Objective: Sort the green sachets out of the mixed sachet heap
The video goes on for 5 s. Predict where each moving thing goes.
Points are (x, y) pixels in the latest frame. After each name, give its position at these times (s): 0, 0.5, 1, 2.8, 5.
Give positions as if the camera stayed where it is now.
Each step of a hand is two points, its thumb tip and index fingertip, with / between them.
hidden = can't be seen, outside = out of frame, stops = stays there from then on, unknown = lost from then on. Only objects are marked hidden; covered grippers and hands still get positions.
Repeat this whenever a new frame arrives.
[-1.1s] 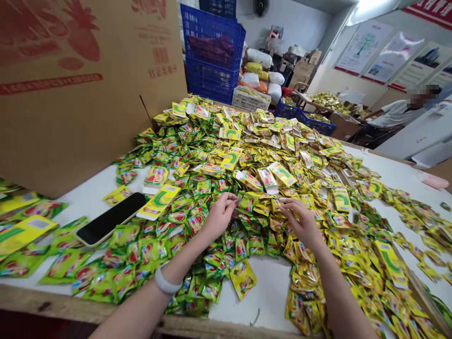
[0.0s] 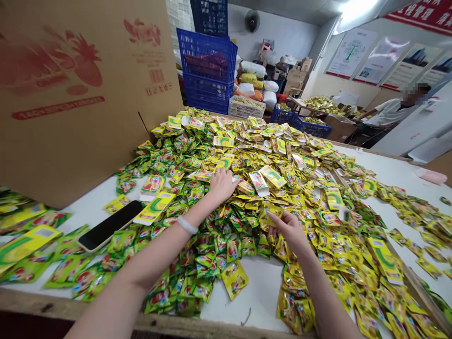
small yellow-green carton: (241, 184) (255, 202) (248, 229) (332, 206) hidden
small yellow-green carton: (258, 183) (258, 183) (258, 183) (258, 183) (338, 204)
left hand: (241, 184)/(235, 181) (254, 204)/(252, 200) (262, 244)/(259, 235) (226, 223)/(225, 207) (300, 171)/(297, 162)
right hand: (267, 217)/(270, 221) (269, 223)/(265, 224) (276, 222)/(277, 217) (306, 213)/(313, 207) (281, 212)/(282, 216)

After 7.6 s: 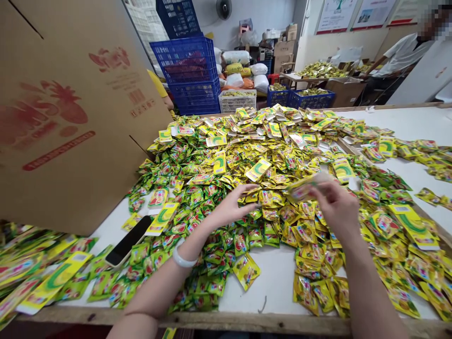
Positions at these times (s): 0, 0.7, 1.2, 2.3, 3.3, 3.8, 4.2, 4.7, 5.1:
small yellow-green carton: (307, 186) (342, 192) stops
small yellow-green carton: (258, 169) (258, 169) (258, 169) (258, 180) (261, 217) (263, 210) (364, 202) (367, 204) (367, 204)
bunch of yellow and green sachets: hidden hidden (253, 210) (275, 198) (273, 212) hidden hidden hidden hidden

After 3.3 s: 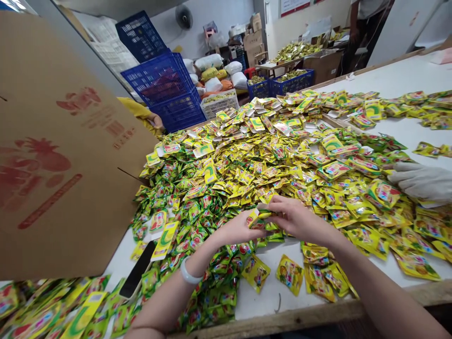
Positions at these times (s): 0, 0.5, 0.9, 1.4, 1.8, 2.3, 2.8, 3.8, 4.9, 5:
small yellow-green carton: (254, 218) (255, 210) (355, 177) stops
small yellow-green carton: (210, 171) (210, 171) (210, 171) (210, 171) (210, 171) (210, 171) (210, 171) (251, 219) (293, 173) (319, 159)
bunch of yellow and green sachets: hidden hidden hidden (263, 215) (260, 212) (243, 228) (262, 210) (270, 202) hidden hidden
left hand: (266, 234)/(266, 226) (267, 230)/(267, 206) (244, 224)/(246, 214) (255, 264)/(249, 250) (249, 242)/(254, 251) (243, 235)/(247, 234) (236, 189)/(231, 182) (264, 238)/(263, 230) (266, 224)/(267, 197) (261, 236)/(274, 215)
right hand: (270, 216)/(258, 211) (264, 218)/(262, 226) (291, 193)/(292, 182) (269, 218)/(274, 223) (263, 222)/(270, 220) (247, 237)/(256, 239) (260, 215)/(259, 213) (270, 208)/(268, 201) (294, 180)/(297, 180) (302, 179)/(308, 172)

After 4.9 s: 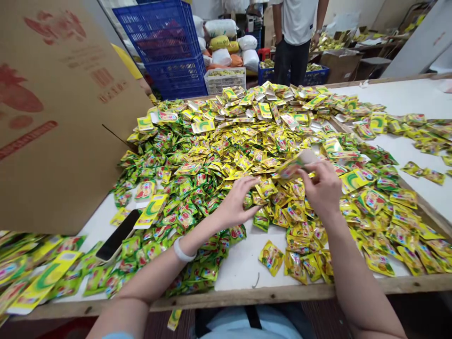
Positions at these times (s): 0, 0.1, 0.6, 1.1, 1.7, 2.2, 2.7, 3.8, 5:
small yellow-green carton: (297, 165) (324, 156) hidden hidden hidden hidden hidden hidden hidden
small yellow-green carton: (189, 169) (189, 169) (189, 169) (189, 169) (189, 169) (182, 162) (212, 190) (242, 220) (242, 233)
bunch of yellow and green sachets: hidden hidden (279, 205) (249, 206) (257, 194) (265, 185) (268, 187) (253, 213) (255, 224)
left hand: (258, 210)/(264, 184) (250, 221)/(267, 203) (249, 210)/(260, 208) (239, 198)/(245, 202) (218, 180)/(216, 175) (199, 165)/(176, 155) (219, 189)/(220, 186) (256, 239)/(253, 232) (251, 257)/(248, 246)
right hand: (296, 172)/(297, 173) (301, 173)/(308, 167) (284, 206)/(286, 213) (254, 200)/(257, 207) (256, 196)/(256, 197) (266, 183)/(263, 186) (264, 192)/(264, 191) (255, 216)/(248, 218) (255, 231)/(253, 225)

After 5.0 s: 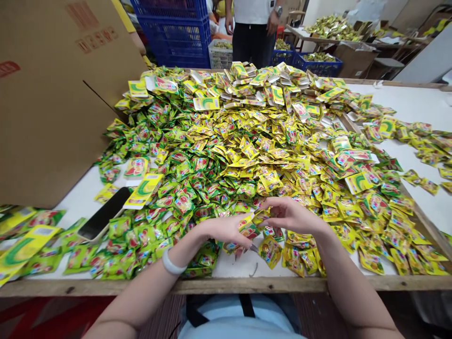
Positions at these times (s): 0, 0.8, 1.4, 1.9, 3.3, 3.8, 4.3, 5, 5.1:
small yellow-green carton: (249, 225) (251, 216) (340, 146) (340, 146) hidden hidden hidden hidden hidden
small yellow-green carton: (144, 190) (144, 190) (144, 190) (144, 190) (144, 190) (139, 189) (196, 188) (229, 201) (241, 207)
bunch of yellow and green sachets: hidden hidden hidden (264, 204) (261, 213) (255, 208) (250, 209) (266, 199) (275, 195)
left hand: (257, 252)/(251, 238) (262, 243)/(260, 225) (271, 234)/(263, 220) (260, 216)/(256, 203) (237, 209)/(234, 192) (139, 203)/(138, 183) (192, 196)/(196, 184) (245, 207)/(247, 201) (256, 222)/(253, 215)
right hand: (261, 224)/(257, 217) (263, 226)/(252, 231) (309, 176)/(332, 159) (280, 201)/(289, 200) (258, 216)/(262, 219) (253, 208)/(260, 215) (248, 214)/(242, 215) (263, 205)/(262, 202) (273, 199)/(272, 194)

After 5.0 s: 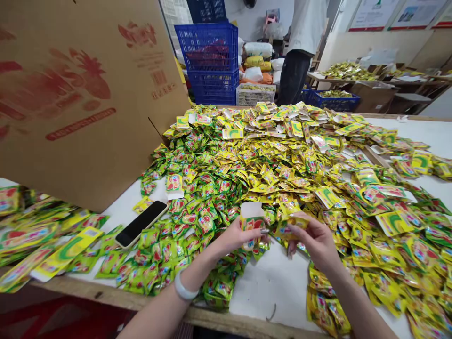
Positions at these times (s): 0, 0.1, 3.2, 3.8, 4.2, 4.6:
small yellow-green carton: (253, 224) (264, 232) (332, 199) stops
small yellow-green carton: (174, 186) (174, 186) (174, 186) (168, 183) (211, 192) (273, 205)
bunch of yellow and green sachets: hidden hidden (278, 230) (291, 225) (291, 235) (301, 235)
left hand: (269, 232)/(269, 226) (279, 249)/(275, 242) (268, 233)/(264, 220) (180, 187)/(161, 179) unknown
right hand: (287, 233)/(285, 230) (297, 228)/(296, 223) (277, 236)/(274, 230) (291, 229)/(283, 220) (289, 236)/(278, 230) (299, 229)/(291, 228)

